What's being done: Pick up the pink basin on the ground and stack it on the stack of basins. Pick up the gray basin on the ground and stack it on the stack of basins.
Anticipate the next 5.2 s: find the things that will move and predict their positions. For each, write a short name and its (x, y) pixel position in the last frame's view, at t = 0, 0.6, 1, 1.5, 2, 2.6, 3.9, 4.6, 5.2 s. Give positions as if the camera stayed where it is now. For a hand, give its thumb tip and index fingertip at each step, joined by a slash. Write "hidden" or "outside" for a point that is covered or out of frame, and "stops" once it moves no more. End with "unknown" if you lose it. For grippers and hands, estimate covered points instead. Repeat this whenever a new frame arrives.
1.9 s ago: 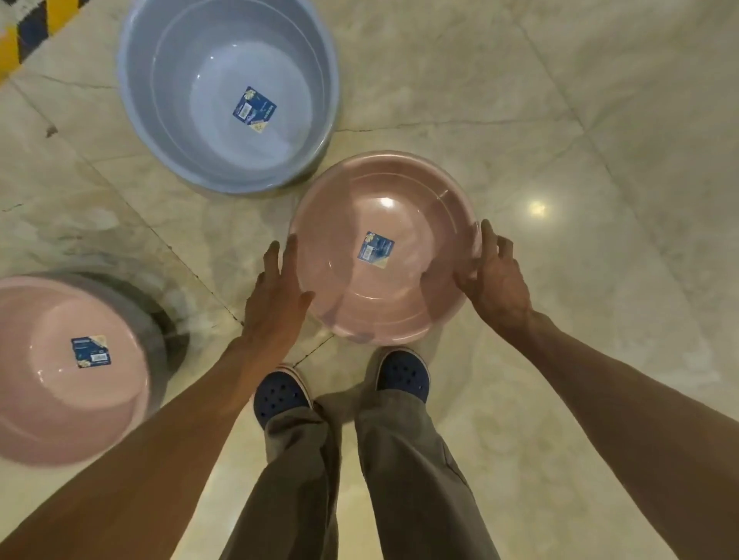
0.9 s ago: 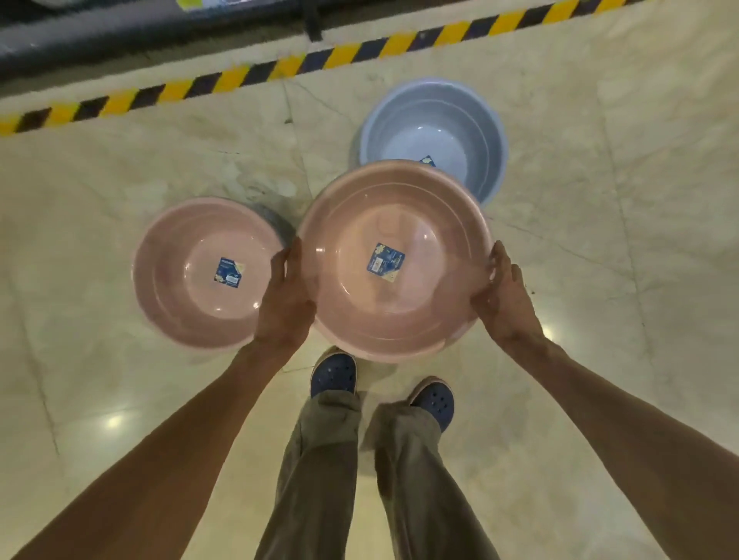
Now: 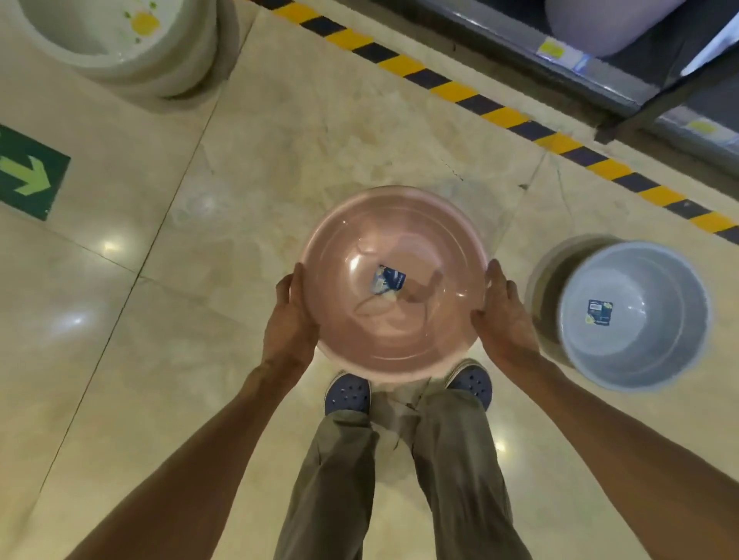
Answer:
pink basin: (395, 283) (387, 270) (385, 274) (385, 274) (385, 274) (385, 274) hidden hidden hidden
blue-gray basin: (634, 315) (634, 315) (634, 315) (634, 315) (634, 315) (637, 318) (396, 276) (382, 272) (382, 271)
left hand: (312, 316)/(297, 264) (319, 310)/(307, 266) (396, 290)/(392, 246) (544, 322)/(548, 273) (619, 339)/(619, 293) (578, 308)/(600, 268) (338, 355)/(288, 309) (346, 334)/(311, 307) (325, 296)/(296, 285)
right hand: (484, 309)/(497, 260) (465, 292)/(470, 248) (481, 308)/(501, 260) (613, 362)/(654, 319) (694, 400)/(735, 375) (657, 390)/(690, 366) (483, 283)/(498, 221) (459, 280)/(458, 235) (439, 251)/(447, 214)

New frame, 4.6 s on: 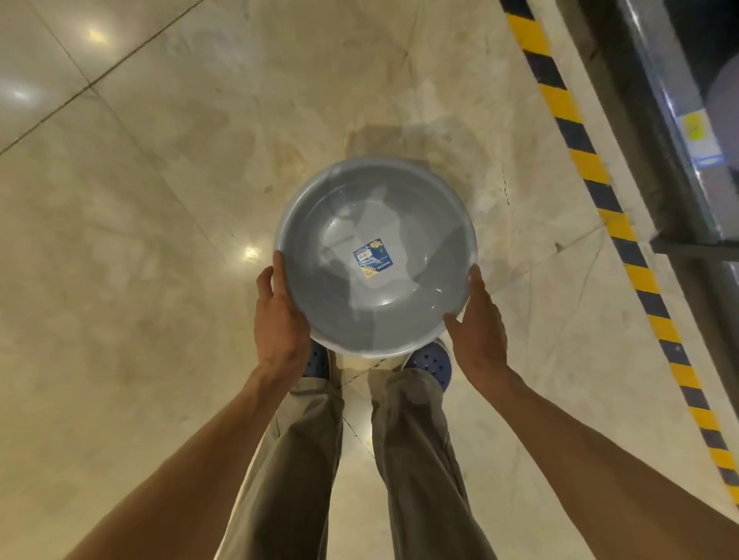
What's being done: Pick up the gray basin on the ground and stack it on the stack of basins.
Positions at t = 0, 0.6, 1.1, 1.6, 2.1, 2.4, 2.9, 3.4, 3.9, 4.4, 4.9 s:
blue-gray basin: (375, 256) (375, 256) (375, 256) (350, 248) outside hidden hidden hidden hidden hidden outside
left hand: (300, 302)/(276, 252) (299, 249)/(272, 216) (293, 252)/(274, 216) (235, 248)/(207, 203) unknown
right hand: (447, 311)/(475, 265) (447, 270)/(477, 235) (452, 270)/(473, 238) (446, 244)/(469, 202) unknown

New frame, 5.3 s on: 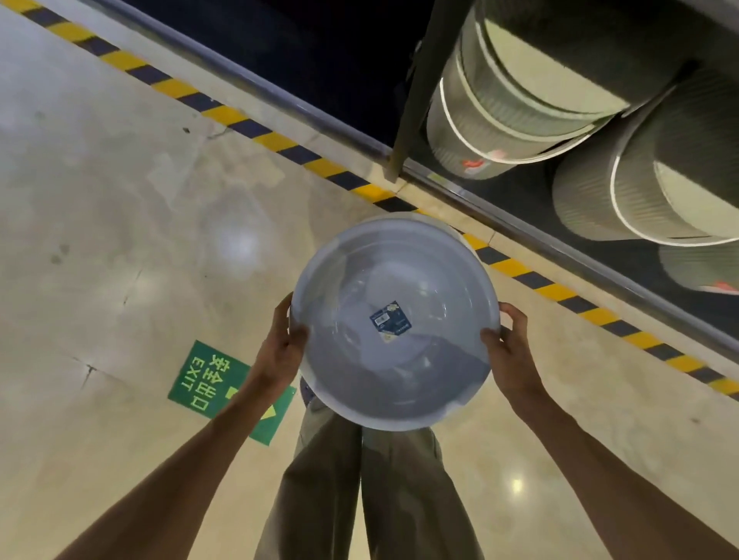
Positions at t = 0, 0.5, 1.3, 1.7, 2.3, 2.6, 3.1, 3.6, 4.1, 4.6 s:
blue-gray basin: (395, 323) (406, 301) (406, 301) (405, 301) (403, 298) (403, 298) (404, 297) (357, 275) (63, 259) outside
left hand: (311, 322)/(302, 294) (333, 314)/(319, 284) (340, 275)/(342, 262) (334, 280)/(333, 266) (333, 278)/(336, 264) (333, 278)/(340, 264) (333, 274)/(339, 259) (260, 247)/(281, 238) outside outside
right hand: (483, 336)/(494, 313) (476, 318)/(483, 295) (489, 308)/(483, 293) (485, 324)/(475, 311) (480, 334)/(463, 319) (482, 332)/(462, 316) (484, 327)/(467, 311) (457, 297)/(436, 282) (204, 193)/(196, 194) outside

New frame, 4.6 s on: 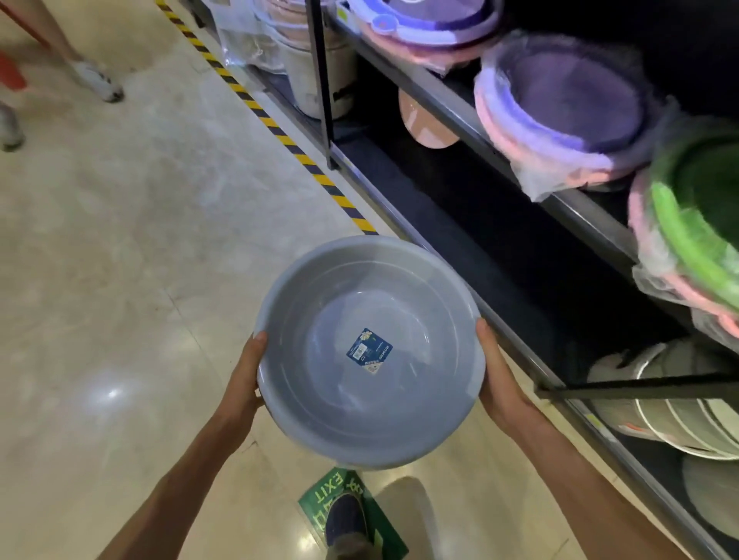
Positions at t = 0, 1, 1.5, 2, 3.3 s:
blue-gray basin: (369, 351) (388, 188) (418, 186) (450, 182) (471, 185)
stack of basins with pink top: hidden hidden hidden (420, 217) (442, 219)
stack of white and cream basins: hidden hidden (382, 232) (413, 226) (435, 226)
left hand: (265, 330)/(286, 331) (326, 153)/(336, 172) (377, 136)/(385, 158) (413, 136)/(420, 152) (440, 140)/(446, 162)
right hand: (476, 316)/(442, 319) (459, 174)/(440, 186) (482, 201)/(467, 207) (509, 199)/(495, 199) (512, 205)/(510, 216)

